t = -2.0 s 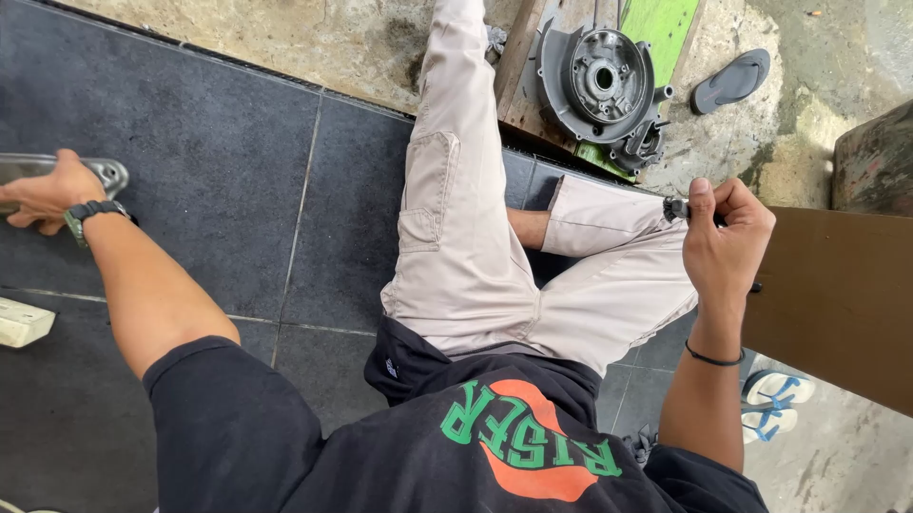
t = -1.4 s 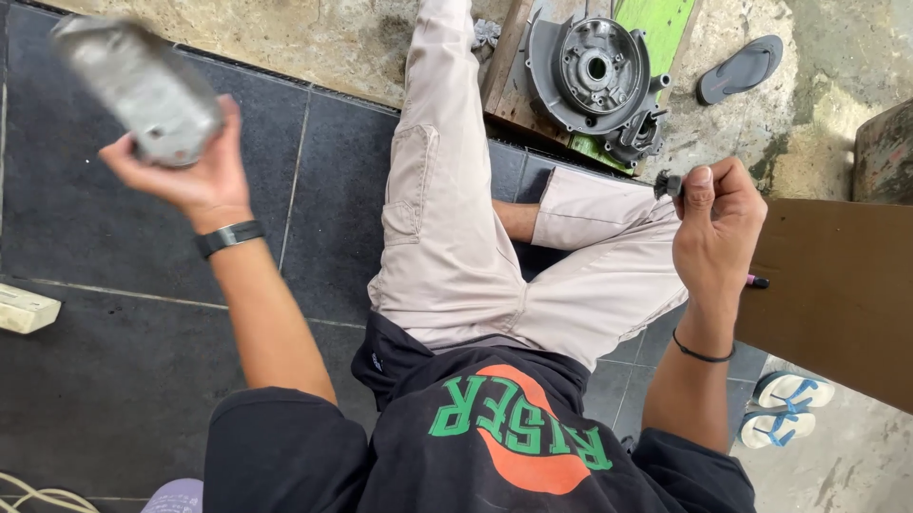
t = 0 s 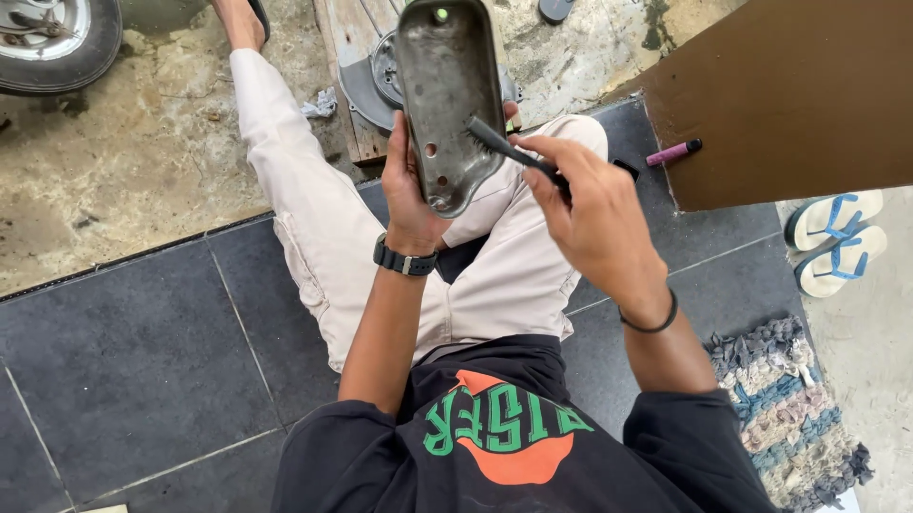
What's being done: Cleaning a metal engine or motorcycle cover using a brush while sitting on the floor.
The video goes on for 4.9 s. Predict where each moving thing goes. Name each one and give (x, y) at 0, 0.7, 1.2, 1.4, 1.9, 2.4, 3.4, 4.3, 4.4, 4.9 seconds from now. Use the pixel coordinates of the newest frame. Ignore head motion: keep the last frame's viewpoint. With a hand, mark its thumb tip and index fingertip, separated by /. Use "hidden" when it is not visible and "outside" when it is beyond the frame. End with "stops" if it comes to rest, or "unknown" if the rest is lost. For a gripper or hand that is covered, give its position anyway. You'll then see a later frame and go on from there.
grey metal engine cover: (451, 103) (499, 71) (523, 103) (520, 97) (506, 96) (516, 90) (512, 118) (518, 124) stops
black cleaning brush: (535, 162) (566, 158) (597, 78) (591, 68) (575, 72) (601, 70) (564, 101) (558, 116) (540, 140) (538, 151)
left hand: (402, 115)/(469, 79) (448, 35)/(530, 24) (478, 69)/(509, 77) (472, 71)/(495, 75) (464, 66)/(509, 80) (467, 67)/(522, 75) (461, 109)/(513, 96) (469, 115)/(522, 108) (468, 119)/(503, 115) (466, 126)/(492, 125)
right hand: (530, 176)/(526, 138) (566, 177)/(571, 150) (606, 96)/(608, 78) (598, 86)/(602, 64) (586, 84)/(578, 82) (605, 67)/(618, 68) (547, 99)/(595, 105) (545, 110)/(590, 123) (531, 135)/(572, 142) (524, 141)/(567, 151)

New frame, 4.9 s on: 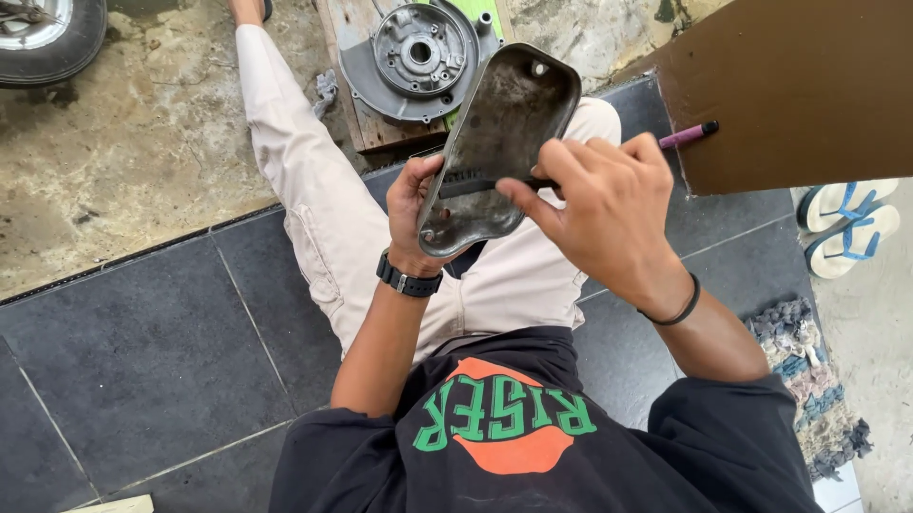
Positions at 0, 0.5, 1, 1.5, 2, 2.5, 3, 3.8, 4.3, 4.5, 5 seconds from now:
grey metal engine cover: (498, 148) (490, 151) (480, 151) (469, 153) (467, 155) (468, 161) (466, 164) (465, 168) (467, 168) stops
black cleaning brush: (519, 184) (512, 179) (512, 165) (518, 143) (520, 144) (508, 161) (501, 166) (509, 147) (508, 148) (500, 158) (505, 152)
left hand: (434, 159)/(462, 155) (429, 162)/(460, 153) (415, 162)/(441, 156) (407, 163)/(465, 130) (405, 164)/(462, 130) (408, 167)/(455, 137) (402, 173)/(433, 159) (401, 177)/(456, 141) (406, 178)/(461, 147) (407, 176)/(465, 144) (406, 172)/(464, 139)
right hand: (501, 176)/(553, 179) (513, 184)/(536, 177) (514, 172)/(534, 161) (528, 150)/(543, 142) (526, 149)/(545, 142) (509, 169)/(530, 159) (505, 172)/(525, 160) (509, 154)/(540, 157) (510, 152)/(536, 150) (501, 164)/(526, 158) (507, 159)/(532, 149)

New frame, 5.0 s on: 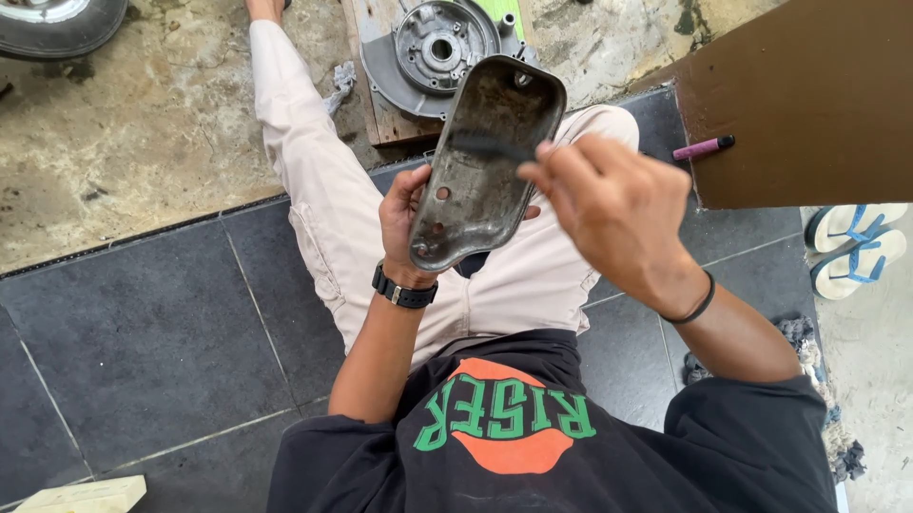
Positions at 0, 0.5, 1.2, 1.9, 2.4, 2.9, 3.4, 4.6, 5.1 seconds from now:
grey metal engine cover: (486, 162) (477, 157) (467, 162) (476, 176) (476, 180) (473, 180) (477, 175) (476, 131) (501, 121)
black cleaning brush: (525, 154) (535, 150) (542, 156) (523, 179) (525, 171) (548, 148) (559, 130) (555, 141) (579, 139)
left hand: (424, 170)/(483, 141) (426, 179)/(452, 107) (436, 198)/(451, 96) (442, 209)/(478, 115) (445, 210)/(479, 113) (445, 207)/(476, 114) (455, 215)/(468, 108) (402, 131)/(465, 104) (386, 135)/(451, 126)
right hand: (527, 161)/(552, 152) (546, 159)/(567, 154) (544, 156)/(570, 155) (517, 181)/(543, 173) (516, 160)/(548, 157) (529, 143)/(562, 139) (537, 128)/(574, 128) (524, 125)/(520, 136) (545, 136)/(543, 132)

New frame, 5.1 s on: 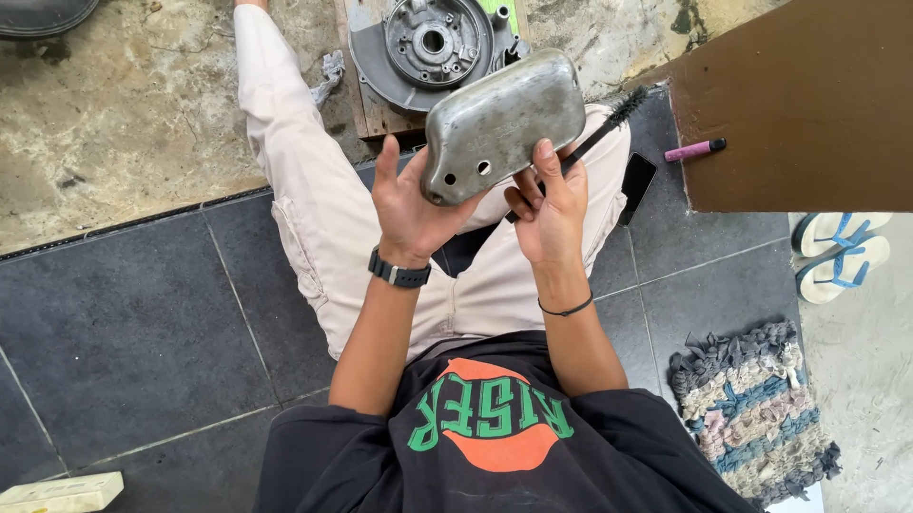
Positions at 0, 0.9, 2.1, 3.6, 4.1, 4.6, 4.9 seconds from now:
grey metal engine cover: (504, 125) (448, 125) (462, 130) (459, 124) (471, 119) (491, 122) (492, 118)
black cleaning brush: (582, 148) (531, 151) (552, 147) (515, 190) (530, 187) (541, 191) (548, 192)
left hand: (385, 133)/(452, 127) (382, 153)/(415, 142) (439, 166)/(438, 155) (380, 158)/(415, 146) (383, 150)/(424, 141) (391, 153)/(438, 145) (390, 153)/(437, 139)
right hand: (548, 143)/(546, 139) (540, 168)/(533, 154) (550, 154)/(557, 160) (510, 196)/(524, 199) (521, 192)/(534, 198) (539, 203)/(552, 206) (540, 198)/(556, 206)

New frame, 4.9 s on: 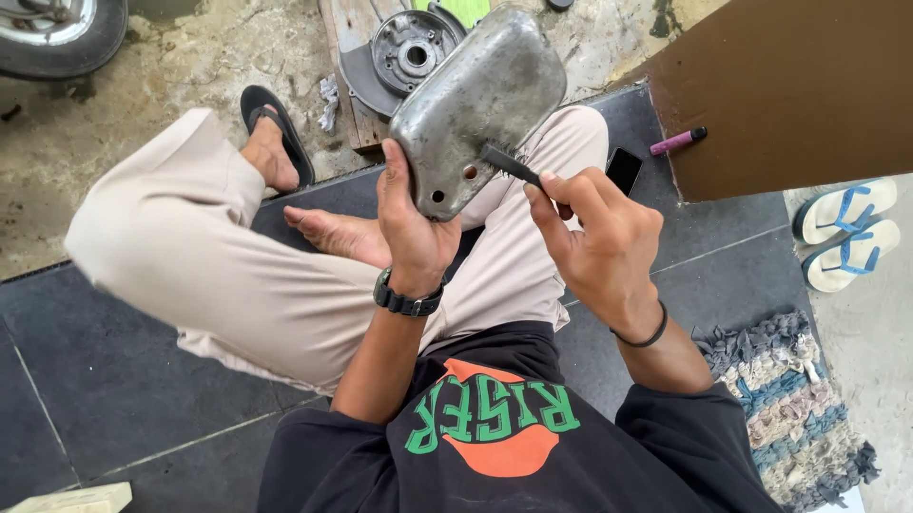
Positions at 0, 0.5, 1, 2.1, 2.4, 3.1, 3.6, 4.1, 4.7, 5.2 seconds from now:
grey metal engine cover: (475, 111) (444, 129) (460, 111) (453, 95) (466, 67) outside (492, 8) (473, 37) (476, 40) (470, 33)
black cleaning brush: (532, 177) (517, 183) (531, 176) (549, 148) (575, 110) (591, 9) (610, 22) (567, 63) (583, 37) (551, 77)
left hand: (383, 148)/(426, 133) (361, 176)/(391, 153) (368, 159)/(400, 141) (351, 144)/(384, 110) (362, 126)/(395, 104) (383, 35)/(428, 16) (386, 50)/(427, 32) (378, 81)/(417, 60) (381, 89)/(415, 72) (375, 86)/(413, 61)
right hand: (524, 182)/(540, 190) (512, 187)/(528, 191) (527, 189)/(543, 189) (545, 159)/(564, 153) (571, 122)/(592, 122) (590, 23)/(607, 22) (607, 35)/(626, 32) (569, 80)/(582, 67) (583, 50)/(597, 43) (559, 89)/(575, 76)

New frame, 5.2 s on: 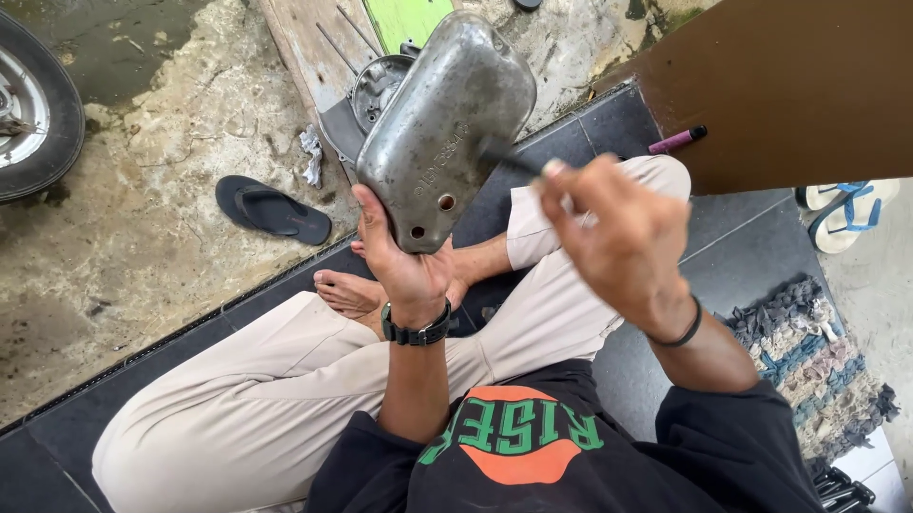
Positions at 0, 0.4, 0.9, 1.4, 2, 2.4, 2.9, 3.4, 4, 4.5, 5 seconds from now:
grey metal engine cover: (445, 128) (441, 129) (435, 130) (429, 134) (425, 130) (424, 132) (445, 134) (450, 132) (445, 138) stops
black cleaning brush: (535, 170) (528, 178) (554, 136) (534, 167) (549, 139) (507, 192) (525, 130) (540, 111) (518, 137) (515, 105) (507, 86)
left hand: (359, 199)/(392, 165) (355, 199)/(381, 162) (353, 202)/(378, 159) (347, 206)/(373, 170) (348, 209)/(373, 169) (346, 210)/(373, 171) (366, 210)/(396, 221) (368, 210)/(393, 210) (367, 213)/(396, 212) (366, 215)/(395, 216) (367, 211)/(395, 198)
right hand: (545, 178)/(560, 168) (537, 181)/(549, 188) (555, 145)/(573, 144) (543, 175)/(553, 163) (553, 152)/(571, 144) (516, 205)/(525, 188) (536, 140)/(555, 160) (541, 123)/(559, 126) (521, 148)/(536, 145) (516, 118)/(535, 118) (511, 107)/(531, 111)

